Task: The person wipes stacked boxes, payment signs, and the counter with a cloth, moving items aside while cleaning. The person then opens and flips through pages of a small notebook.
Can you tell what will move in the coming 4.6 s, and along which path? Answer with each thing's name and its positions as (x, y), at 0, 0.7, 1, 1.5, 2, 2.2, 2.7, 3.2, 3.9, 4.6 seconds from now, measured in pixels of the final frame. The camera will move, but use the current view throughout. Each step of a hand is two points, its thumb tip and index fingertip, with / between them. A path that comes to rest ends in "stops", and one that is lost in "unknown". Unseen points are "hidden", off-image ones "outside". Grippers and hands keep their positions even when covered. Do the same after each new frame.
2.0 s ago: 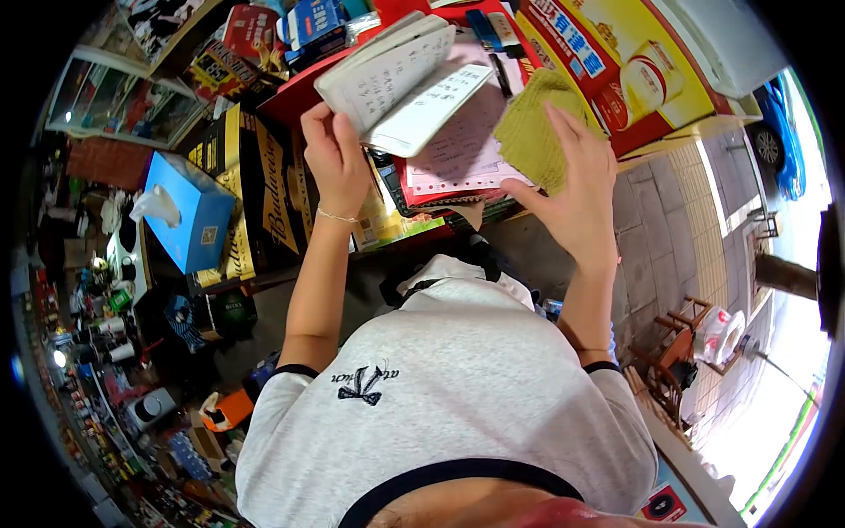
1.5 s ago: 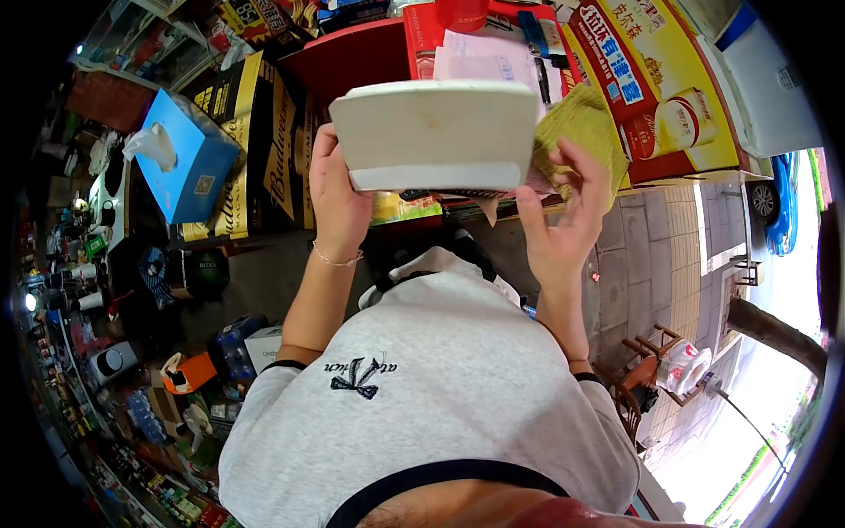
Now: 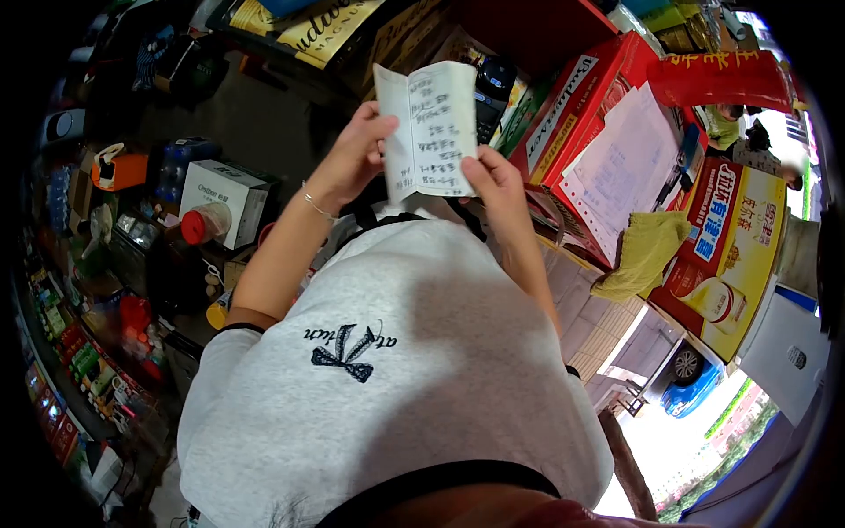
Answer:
small beige notebook: (425, 131) (441, 140) (441, 143) (411, 143) (431, 129) (425, 133) (409, 137) (415, 135) (383, 122) (437, 91)
left hand: (394, 112)/(400, 103) (390, 119)/(433, 121) (377, 112)/(428, 113) (387, 116)/(430, 114) (368, 121)/(411, 106) (340, 122)/(396, 102) (350, 131)/(398, 106) (282, 135)/(373, 93) (354, 117)/(386, 77) (365, 120)/(370, 16)
right hand: (459, 164)/(454, 160) (491, 159)/(468, 154) (516, 156)/(488, 136) (422, 220)/(436, 161) (502, 157)/(496, 141) (519, 156)/(502, 134) (454, 185)/(485, 163) (499, 155)/(506, 132) (447, 167)/(427, 118) (488, 114)/(473, 83)

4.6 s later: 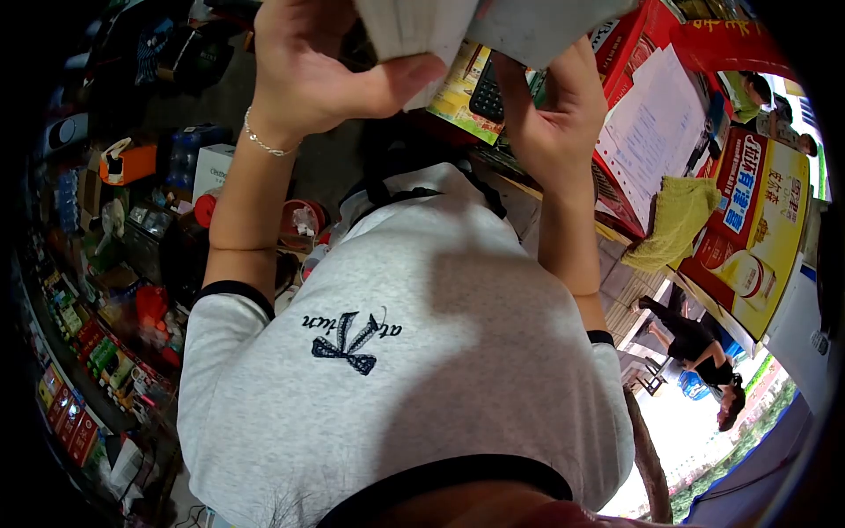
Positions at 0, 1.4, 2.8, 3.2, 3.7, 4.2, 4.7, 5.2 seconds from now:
small beige notebook: (462, 29) (315, 57) (348, 58) (310, 53) (196, 91) (281, 81) (389, 76) (475, 116)
left hand: (384, 55)/outside (209, 55)/(255, 24) (261, 49)/(305, 26) (236, 70)/(221, 51) (162, 118)/(140, 106) (257, 95)/(275, 71) (372, 83)/(359, 54) (472, 115)/(462, 82)
right hand: (517, 58)/(500, 25) (369, 72)/(350, 43) (425, 62)/(407, 22) (399, 53)/(391, 28) (295, 67)/(278, 45) (370, 120)/(333, 101) (424, 161)/(431, 111) (482, 147)/(491, 119)

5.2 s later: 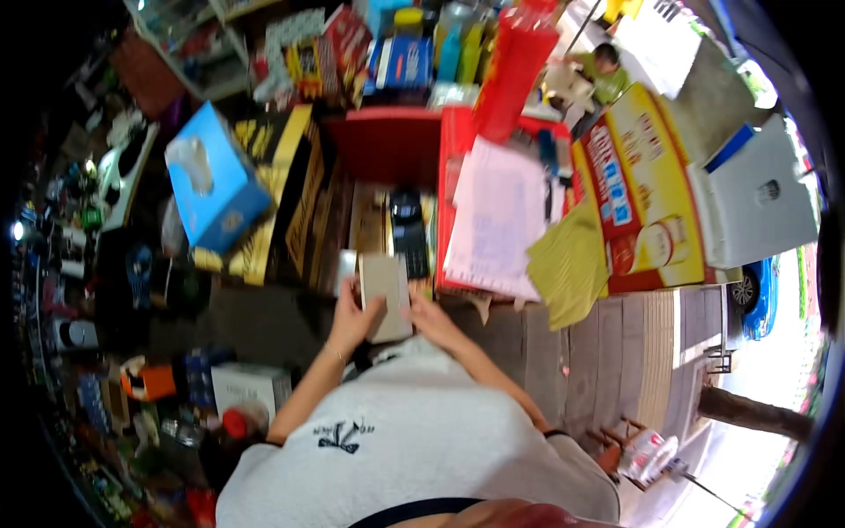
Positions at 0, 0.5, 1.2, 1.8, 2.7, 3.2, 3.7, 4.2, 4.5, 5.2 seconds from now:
small beige notebook: (384, 296) (383, 275) (385, 252) stops
yellow-green cloth: (569, 267) (569, 267) (569, 267) (566, 258) (599, 294) (568, 261) (604, 318) (431, 286) (377, 278) (351, 282)
clear pen with black cap: (548, 195) (548, 195) (548, 195) (548, 195) (548, 195) (548, 195) (548, 195) (548, 195) (548, 195) (551, 156)
left hand: (383, 295)/(367, 274) (378, 298)/(381, 296) (383, 300)/(391, 303) (417, 274)/(421, 271) (462, 283)/(464, 271) (461, 283)/(462, 274) (378, 239)/(418, 210) (361, 291)/(402, 269) (341, 297)/(343, 267) (333, 285)/(337, 259)
right hand: (403, 312)/(402, 287) (393, 279)/(398, 273) (384, 297)/(380, 280) (559, 296)/(602, 259) (622, 313)/(622, 297) (576, 293)/(585, 271) (634, 326)/(624, 302) (497, 260)/(462, 252) (471, 268)/(471, 241) (559, 177)/(566, 161)

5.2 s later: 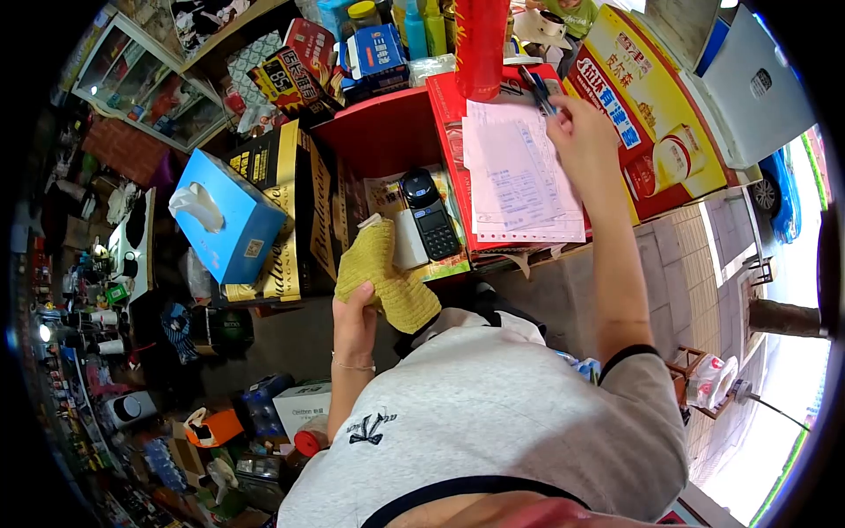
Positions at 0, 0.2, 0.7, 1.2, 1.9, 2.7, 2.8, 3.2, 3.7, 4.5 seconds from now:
yellow-green cloth: (384, 275) (379, 278) (385, 270) (378, 267) (438, 132) (464, 233) (468, 245) (408, 264) (391, 80) (425, 106)
clear pen with black cap: (543, 99) (528, 93) (540, 122) stops
stack of pink paper receipts: (519, 174) (519, 174) (521, 163) (532, 166) (553, 169) stops
left hand: (367, 281)/(364, 255) (364, 283)/(361, 259) (380, 273)/(373, 249) (382, 268)/(373, 244) (465, 167)/(455, 149) (482, 272)/(491, 235) (486, 282)/(492, 241) (422, 266)/(428, 246) (415, 86)/(411, 76) (440, 137)/(439, 106)
right hand: (556, 116)/(558, 99) (534, 105)/(541, 92) (483, 246)/(486, 229) (507, 243)/(510, 231) (524, 249)/(529, 220) (535, 237)/(537, 219) stops

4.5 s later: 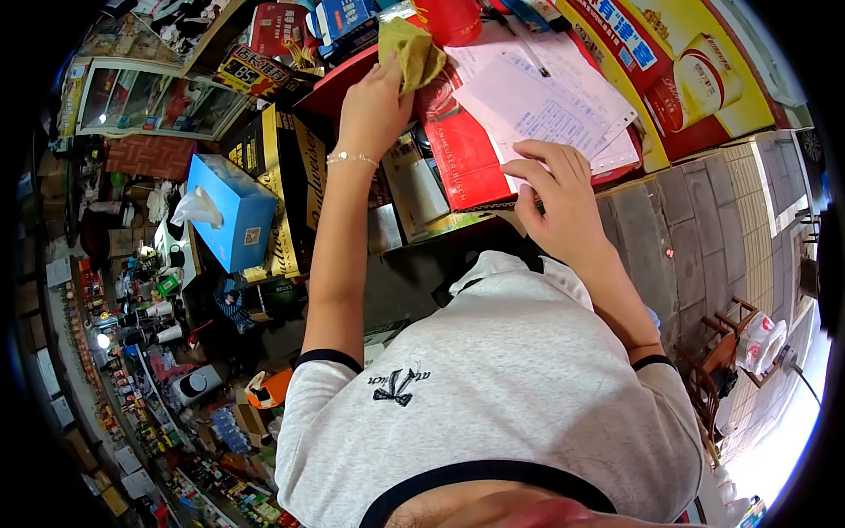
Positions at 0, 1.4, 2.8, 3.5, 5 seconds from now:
yellow-green cloth: (411, 53) (407, 115) (455, 227) (394, 92) (441, 210)
left hand: (409, 88)/(400, 56) (401, 157)/(403, 133) (459, 241)/(466, 224) (408, 120)/(410, 96) (434, 254)/(438, 209)
right hand: (531, 185)/(518, 167) (531, 186)/(517, 171) (533, 184)/(512, 164) (524, 184)/(496, 165) (513, 183)/(499, 164)

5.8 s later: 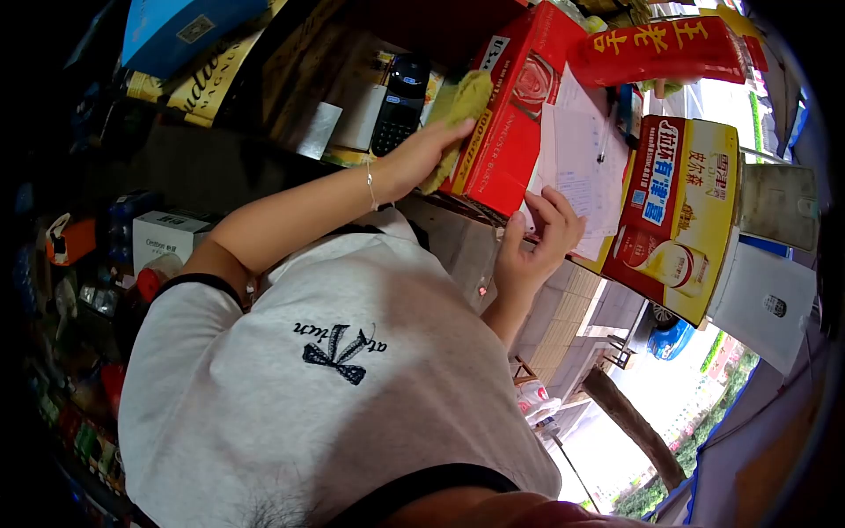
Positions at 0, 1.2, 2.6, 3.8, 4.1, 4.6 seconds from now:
yellow-green cloth: (457, 121) (444, 115) (474, 278) (571, 267) (495, 239) (487, 238)
stack of pink paper receipts: (580, 162) (580, 158) (574, 182) stops
left hand: (474, 117)/(488, 118) (458, 102)/(473, 115) (420, 210)/(435, 202) (459, 201)/(486, 182) (463, 207)/(488, 185) (479, 207)/(484, 190)
right hand: (512, 212)/(529, 192) (516, 202)/(531, 191) (506, 299)/(508, 281) (535, 249)/(555, 247) (471, 237)/(496, 232) (455, 236)/(486, 227)

